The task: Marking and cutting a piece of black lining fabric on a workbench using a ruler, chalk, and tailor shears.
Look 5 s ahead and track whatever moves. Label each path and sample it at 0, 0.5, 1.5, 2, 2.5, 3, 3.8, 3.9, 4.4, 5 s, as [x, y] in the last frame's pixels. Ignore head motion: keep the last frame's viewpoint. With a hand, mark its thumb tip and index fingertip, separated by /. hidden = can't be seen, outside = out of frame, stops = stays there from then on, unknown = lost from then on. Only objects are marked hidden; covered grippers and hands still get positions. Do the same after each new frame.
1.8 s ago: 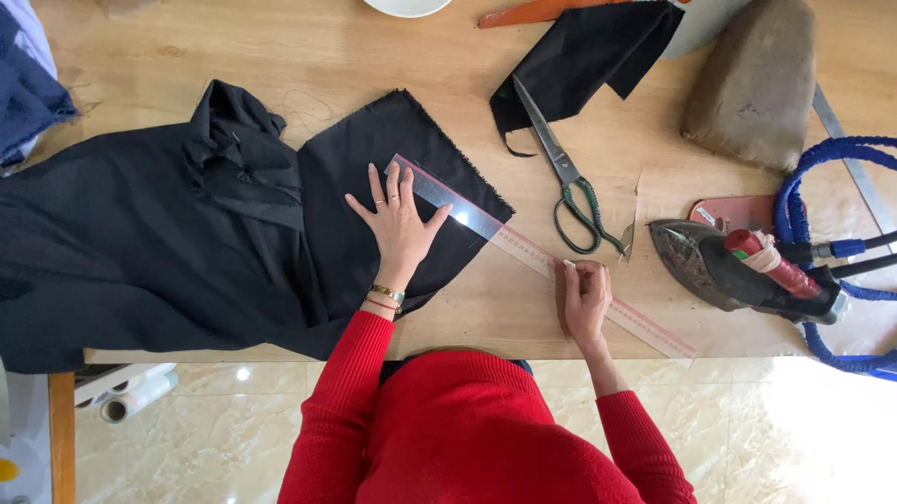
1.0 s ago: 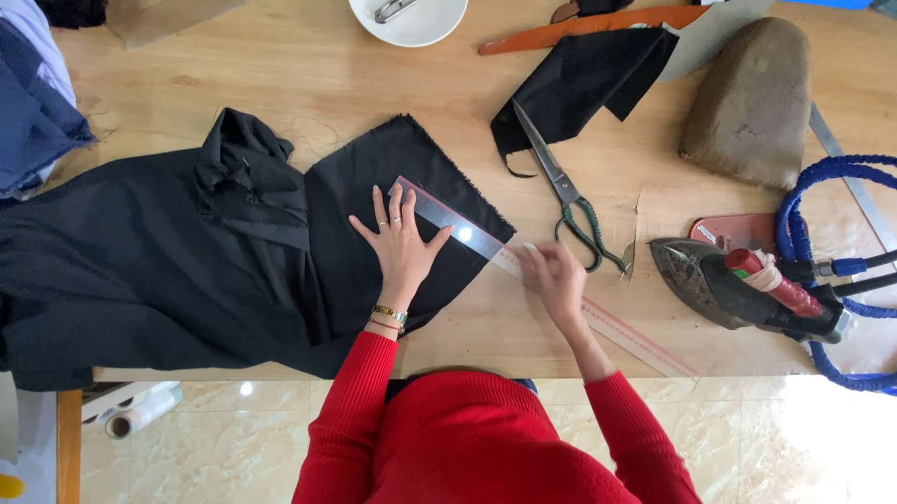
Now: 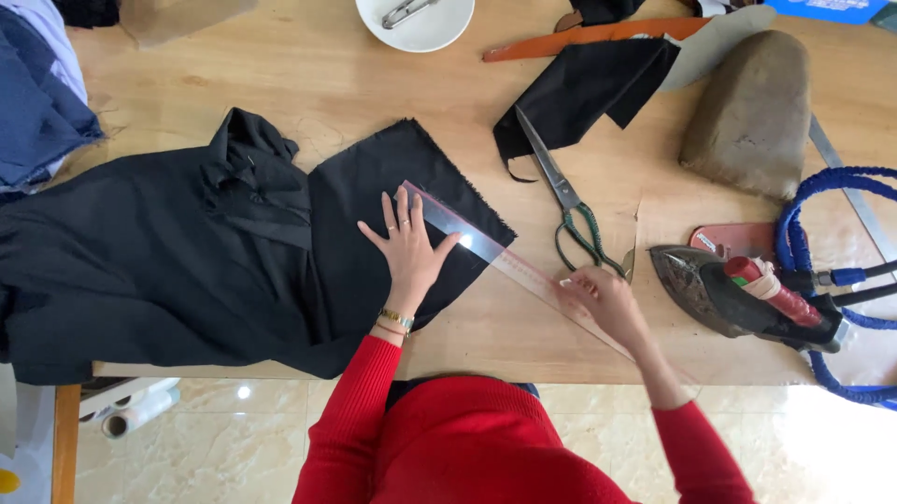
clear ruler with red markings: [548, 288] [573, 304] [567, 301] [569, 300] [548, 322] [527, 343] [523, 347] [523, 347] [518, 345] [602, 180]
white tailor's chalk: [565, 283] [567, 286] [562, 281] [563, 280] [541, 303] [518, 324] [529, 316] [528, 316] [560, 413] [619, 286]
left hand: [459, 234]/[417, 197] [466, 250]/[442, 214] [463, 247]/[440, 212] [463, 246]/[439, 212] [456, 243]/[431, 214] [456, 250]/[429, 214] [455, 253]/[430, 215] [455, 254]/[429, 216] [457, 252]/[430, 216] [447, 260]/[421, 229]
right hand: [567, 288]/[567, 279] [567, 290]/[571, 293] [564, 285]/[566, 288] [564, 283]/[567, 285] [543, 307]/[548, 309] [520, 328]/[523, 332] [532, 319]/[532, 321] [531, 320]/[531, 321] [559, 416]/[555, 416] [620, 289]/[619, 294]

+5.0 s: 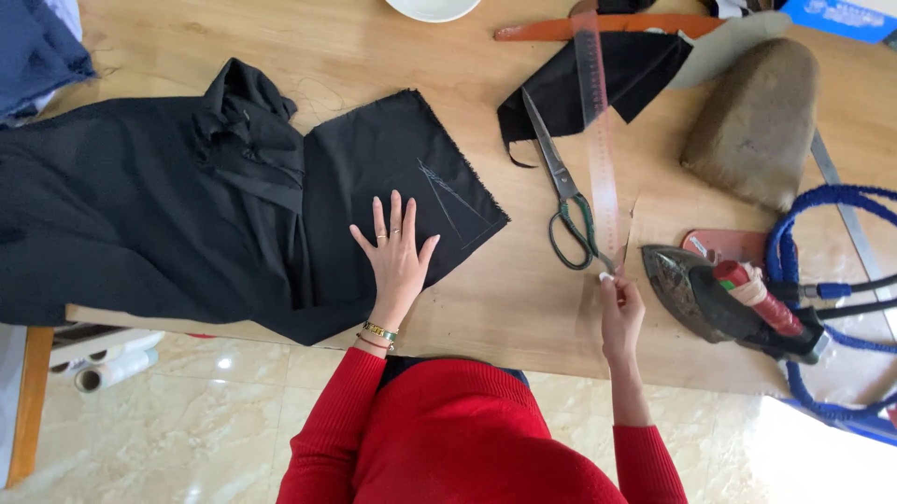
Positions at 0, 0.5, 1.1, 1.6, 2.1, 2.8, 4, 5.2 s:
white tailor's chalk: [605, 277] [609, 227] stops
green-handled tailor shears: [563, 182] [563, 182] [568, 216] [580, 347] [562, 344] [538, 309] [514, 276] [492, 254]
left hand: [436, 235]/[413, 200] [437, 244]/[410, 205] [436, 267]/[407, 229] [474, 323]/[480, 309] [489, 301]/[494, 295] [459, 274]/[476, 260] stops
right hand: [607, 281]/[605, 286] [572, 251]/[583, 225] [571, 268]/[590, 228] [608, 361]/[567, 349] [597, 359]/[557, 350] [551, 333]/[532, 307] [520, 297]/[508, 275] [493, 264]/[480, 260]

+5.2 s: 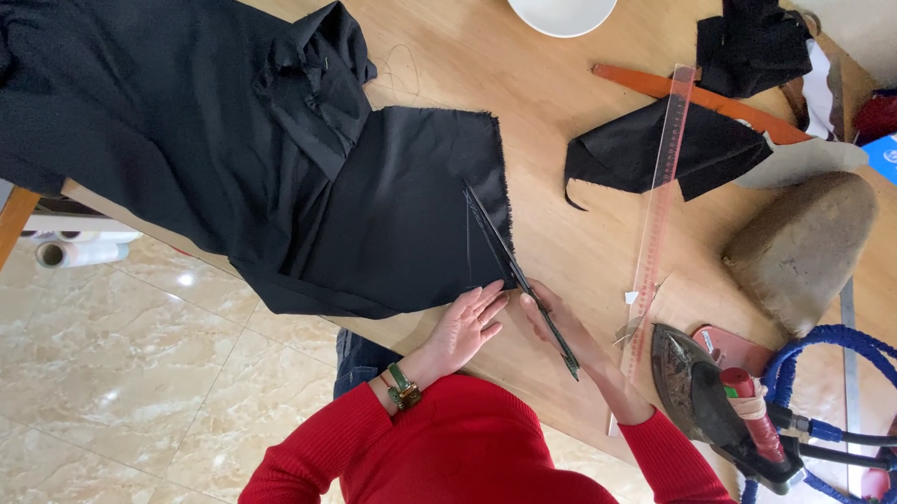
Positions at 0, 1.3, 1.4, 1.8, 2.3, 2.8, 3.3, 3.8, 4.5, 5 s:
green-handled tailor shears: [523, 283] [534, 420] [521, 411] [480, 396] [469, 362] [472, 348] [472, 343] [471, 351] [470, 350] [468, 318]
left hand: [479, 290]/[499, 281] [441, 315]/[450, 303] [437, 309]/[443, 300] [435, 307]/[440, 289] [432, 306]/[441, 285] [428, 296]/[440, 283] [425, 286]/[437, 281] stops
right hand: [522, 294]/[507, 284] [557, 450]/[518, 422] [543, 444]/[504, 413] [477, 418]/[466, 386] [461, 384]/[470, 359] [464, 369]/[461, 346] [466, 368]/[462, 342] [464, 373]/[466, 349] [460, 369]/[456, 349] [457, 323]/[455, 310]

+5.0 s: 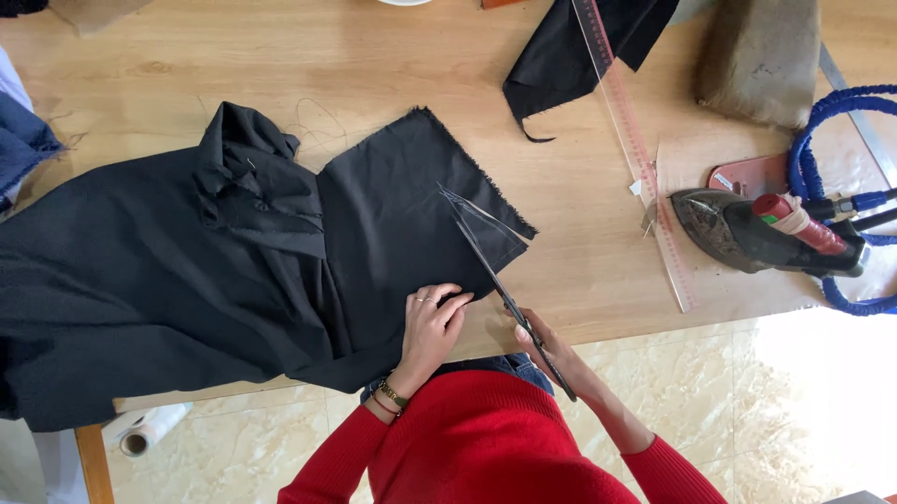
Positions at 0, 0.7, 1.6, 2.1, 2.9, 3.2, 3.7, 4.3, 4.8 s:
green-handled tailor shears: [516, 311] [501, 296] [495, 286] [498, 285] [579, 341] [596, 332] [634, 325] [642, 333] [631, 349]
small black fabric triangle: hidden hidden hidden [494, 239] [494, 239] [496, 240] [529, 255] stops
left hand: [461, 306]/[472, 299] [459, 306]/[470, 298] [457, 304]/[469, 298] [450, 297]/[459, 291] [298, 150]/[291, 133] [497, 250]/[510, 223] [535, 284]/[526, 262] [540, 265]/[542, 279] [475, 294]/[475, 290]
right hand: [510, 324]/[499, 309] [494, 302]/[486, 295] [491, 296]/[484, 293] [506, 302]/[488, 302] [576, 353]/[557, 334] [606, 353]/[582, 336] [642, 347]/[617, 329] [655, 356]/[622, 335] [647, 374]/[613, 354]

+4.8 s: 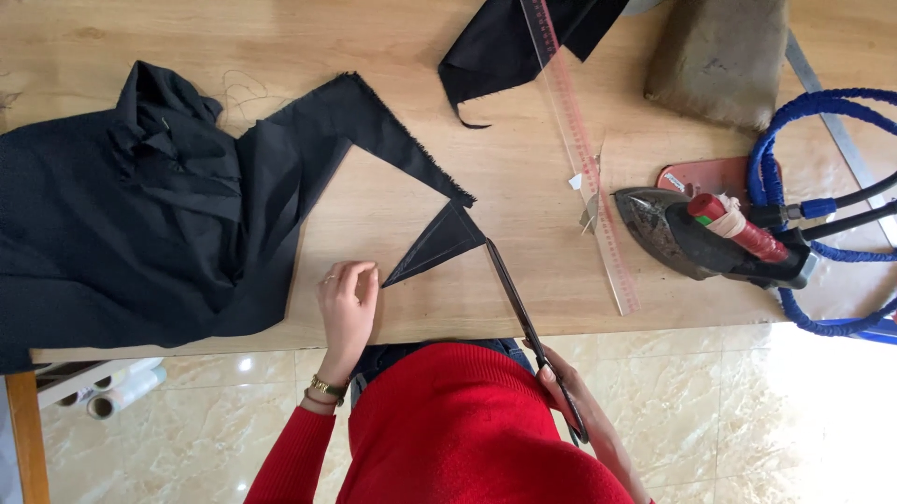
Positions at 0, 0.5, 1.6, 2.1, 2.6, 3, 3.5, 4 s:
green-handled tailor shears: [534, 342] [515, 350] [528, 358] [519, 357] stops
left hand: [374, 273]/[375, 269] [386, 286]/[379, 287] [437, 263]/[430, 261] [455, 257]/[455, 250] [460, 243]/[453, 250] [461, 248]/[458, 248] [456, 242]/[451, 253] [461, 258]/[458, 253]
right hand: [541, 367]/[522, 347] [517, 376]/[505, 349] [546, 381]/[515, 361] [542, 379]/[505, 360] [542, 377]/[501, 359] [537, 379]/[501, 359] stops

